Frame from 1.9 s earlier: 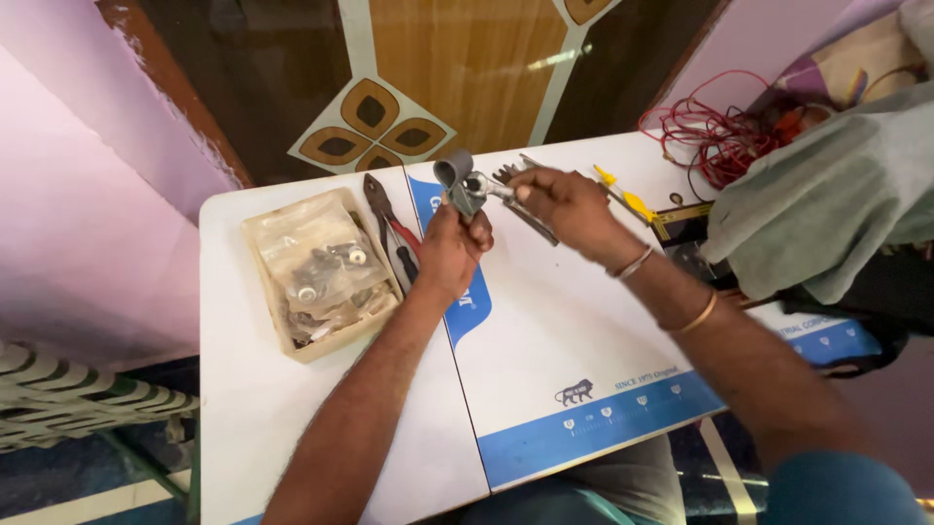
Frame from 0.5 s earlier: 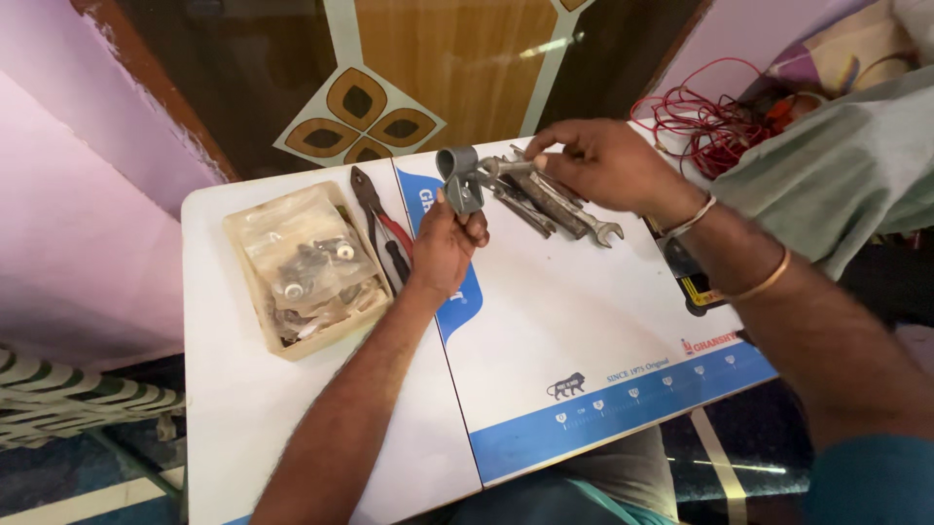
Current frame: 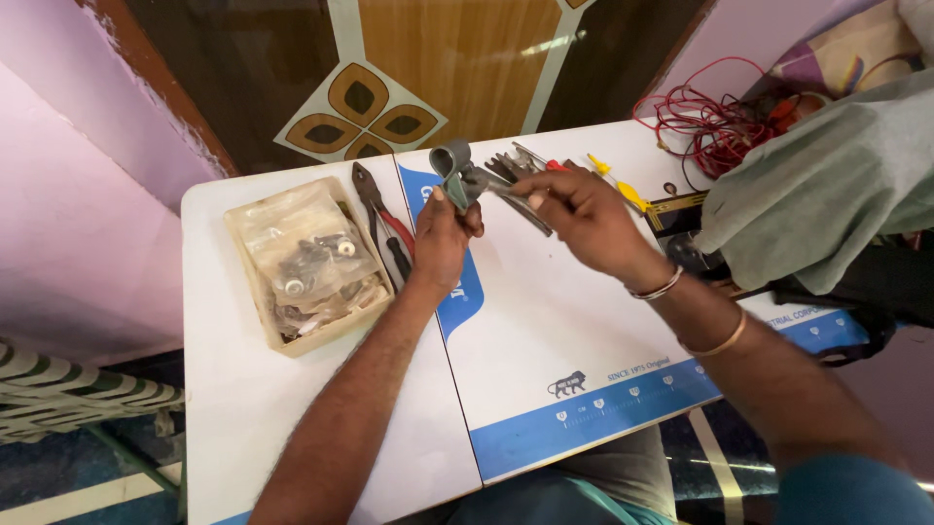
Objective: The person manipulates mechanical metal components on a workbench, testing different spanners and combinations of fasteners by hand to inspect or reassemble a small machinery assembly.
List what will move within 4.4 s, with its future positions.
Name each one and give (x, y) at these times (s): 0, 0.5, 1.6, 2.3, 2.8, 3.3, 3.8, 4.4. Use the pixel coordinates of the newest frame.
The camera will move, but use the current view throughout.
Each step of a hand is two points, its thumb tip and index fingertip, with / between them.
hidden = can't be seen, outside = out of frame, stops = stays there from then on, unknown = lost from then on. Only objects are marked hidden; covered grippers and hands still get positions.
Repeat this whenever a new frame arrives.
grey metal clamp bracket with bolt: (457, 174) (455, 172) (472, 180) (471, 179) (477, 178) (474, 174) (485, 189) (486, 183)
small silver open-ended spanner: (509, 190) (495, 194) (519, 174) (490, 173) (503, 172) (499, 170) (508, 181) (516, 167)
left hand: (434, 189)/(471, 196) (433, 186)/(467, 198) (446, 189)/(469, 219) (447, 192)/(482, 213) (450, 192)/(479, 217) (449, 192)/(475, 203) stops
right hand: (530, 200)/(515, 192) (526, 225)/(503, 191) (550, 186)/(507, 177) (527, 165)/(504, 154) (524, 170)/(538, 145) (513, 182)/(526, 160) (526, 188)/(535, 175) (521, 170)/(541, 151)

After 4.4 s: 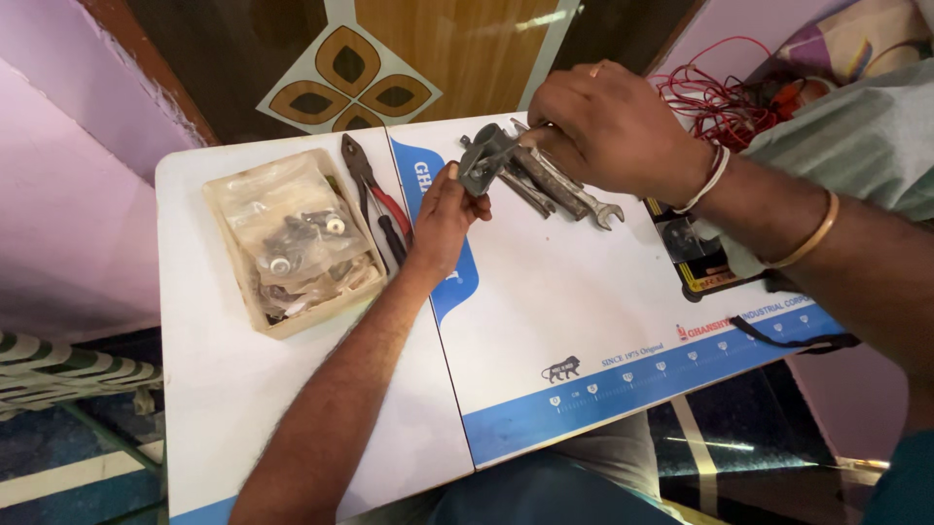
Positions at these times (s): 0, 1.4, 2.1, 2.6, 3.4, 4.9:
grey metal clamp bracket with bolt: (485, 159) (475, 196) (499, 214) (498, 215) (486, 174) (475, 173)
small silver open-ended spanner: (520, 143) (504, 198) (539, 210) (538, 218) (522, 179) (502, 198)
left hand: (452, 172)/(477, 182) (475, 222)/(462, 179) (475, 220)/(494, 196) (472, 216)/(490, 192) (472, 176)/(465, 161) (460, 165)/(457, 157)
right hand: (525, 146)/(548, 126) (505, 203)/(520, 198) (538, 213)/(551, 208) (542, 215)/(550, 212) (522, 173)/(520, 174) (520, 217)/(508, 193)

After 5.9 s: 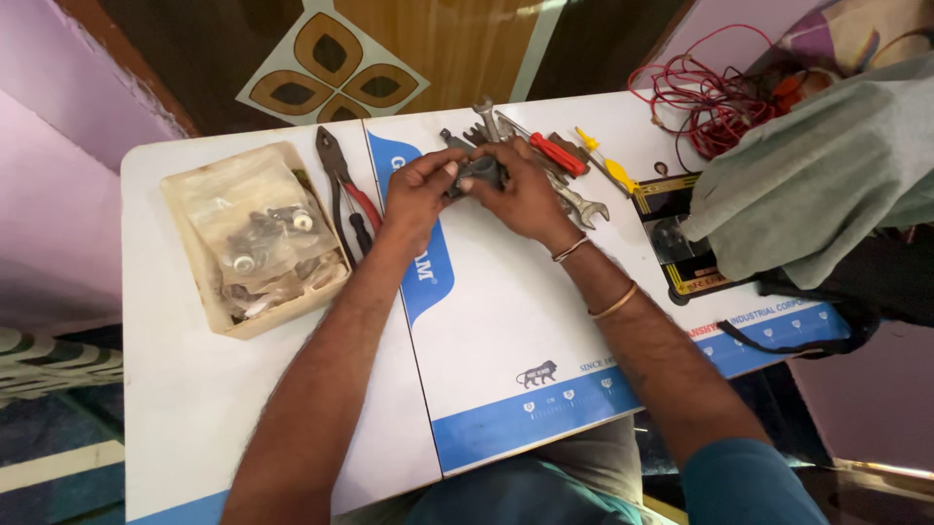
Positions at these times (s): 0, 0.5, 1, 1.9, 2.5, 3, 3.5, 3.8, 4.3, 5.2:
small silver open-ended spanner: (493, 130) (490, 124) (486, 126) (488, 122) (478, 110) (477, 112) (483, 113) (483, 110) (478, 120) (493, 126)
left hand: (454, 165)/(463, 154) (452, 171)/(469, 161) (456, 169)/(467, 161) (454, 164)/(459, 153) (445, 162)/(450, 157) (439, 156)/(444, 141) (441, 167)/(440, 148) (443, 165)/(450, 156) (443, 158)/(448, 160) (452, 164)/(460, 160)
right hand: (467, 185)/(475, 154) (483, 189)/(481, 154) (484, 194)/(479, 161) (480, 181)/(475, 151) (473, 171)/(465, 142) (471, 175)/(463, 144) (475, 170)/(468, 143) (474, 169)/(468, 142) (471, 176)/(465, 148) (473, 149)/(476, 141)

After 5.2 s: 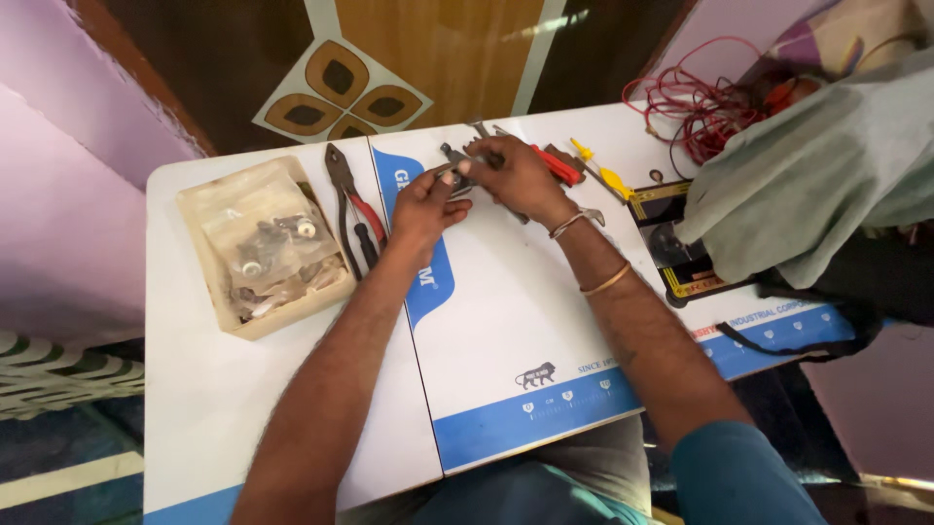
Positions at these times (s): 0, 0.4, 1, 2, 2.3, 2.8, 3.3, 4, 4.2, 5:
grey metal clamp bracket with bolt: (463, 175) (459, 166) (457, 158) (454, 158) (455, 158) (458, 156) (457, 158) (450, 168) stops
small silver open-ended spanner: (486, 139) (497, 167) (467, 165) (462, 175) (460, 170) (460, 158) (460, 143) (475, 158) (476, 164) (471, 172)
left hand: (449, 176)/(457, 173) (439, 170)/(449, 165) (434, 166)/(446, 158) (432, 166)/(441, 154) stops
right hand: (468, 161)/(470, 153) (512, 178)/(499, 157) (484, 169)/(466, 153) (467, 176)/(473, 167) (477, 182)/(458, 160) (468, 159)/(470, 149) (466, 141)/(468, 133) (494, 145)/(496, 148) (495, 151)/(498, 152) (494, 187)/(470, 171)

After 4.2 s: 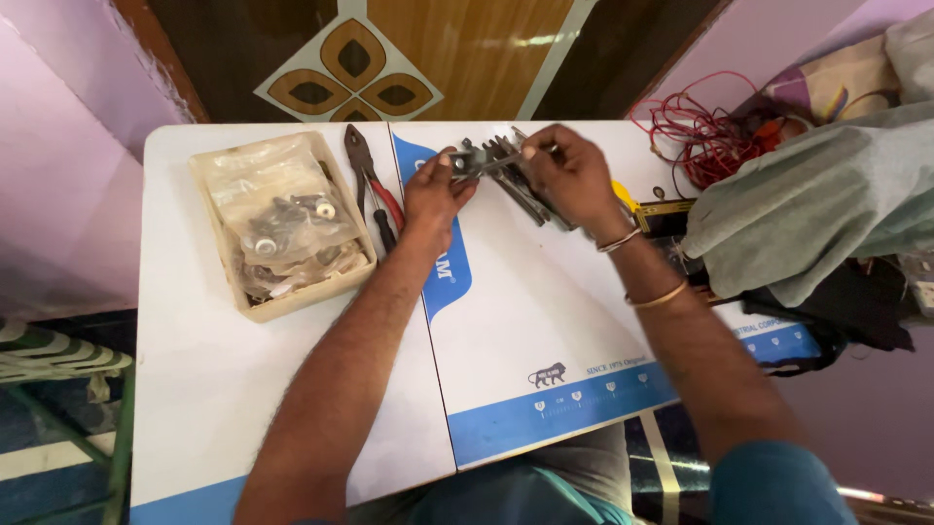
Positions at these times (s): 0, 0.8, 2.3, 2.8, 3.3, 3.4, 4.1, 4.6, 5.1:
right hand: (526, 150)/(527, 152) (526, 184)/(506, 166) (527, 160)/(518, 150) (522, 176)/(521, 162) (532, 173)/(511, 156) (524, 179)/(509, 164) (526, 171)/(511, 156) (532, 161)/(511, 153) (530, 160)/(511, 152)

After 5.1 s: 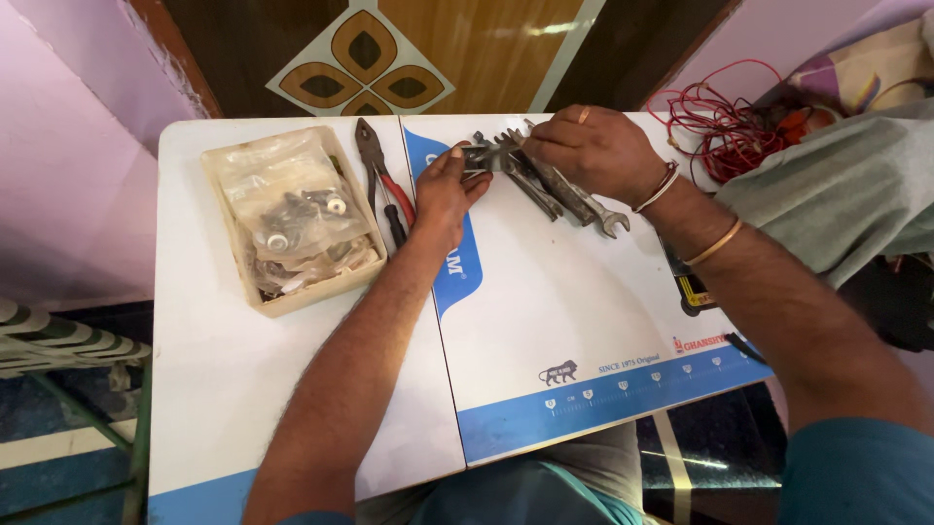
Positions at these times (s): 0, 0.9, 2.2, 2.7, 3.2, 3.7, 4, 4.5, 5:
small silver open-ended spanner: (517, 147) (515, 155) (517, 166) (516, 165) (515, 156) (516, 153) (516, 155) (515, 152) (516, 165)
right hand: (545, 154)/(526, 146) (548, 164)/(526, 150) (532, 177)/(528, 161) (534, 178)/(533, 165) (540, 169)/(531, 155) (549, 170)/(528, 151) (544, 157)/(526, 147) (540, 152)/(524, 143) (535, 171)/(535, 164)

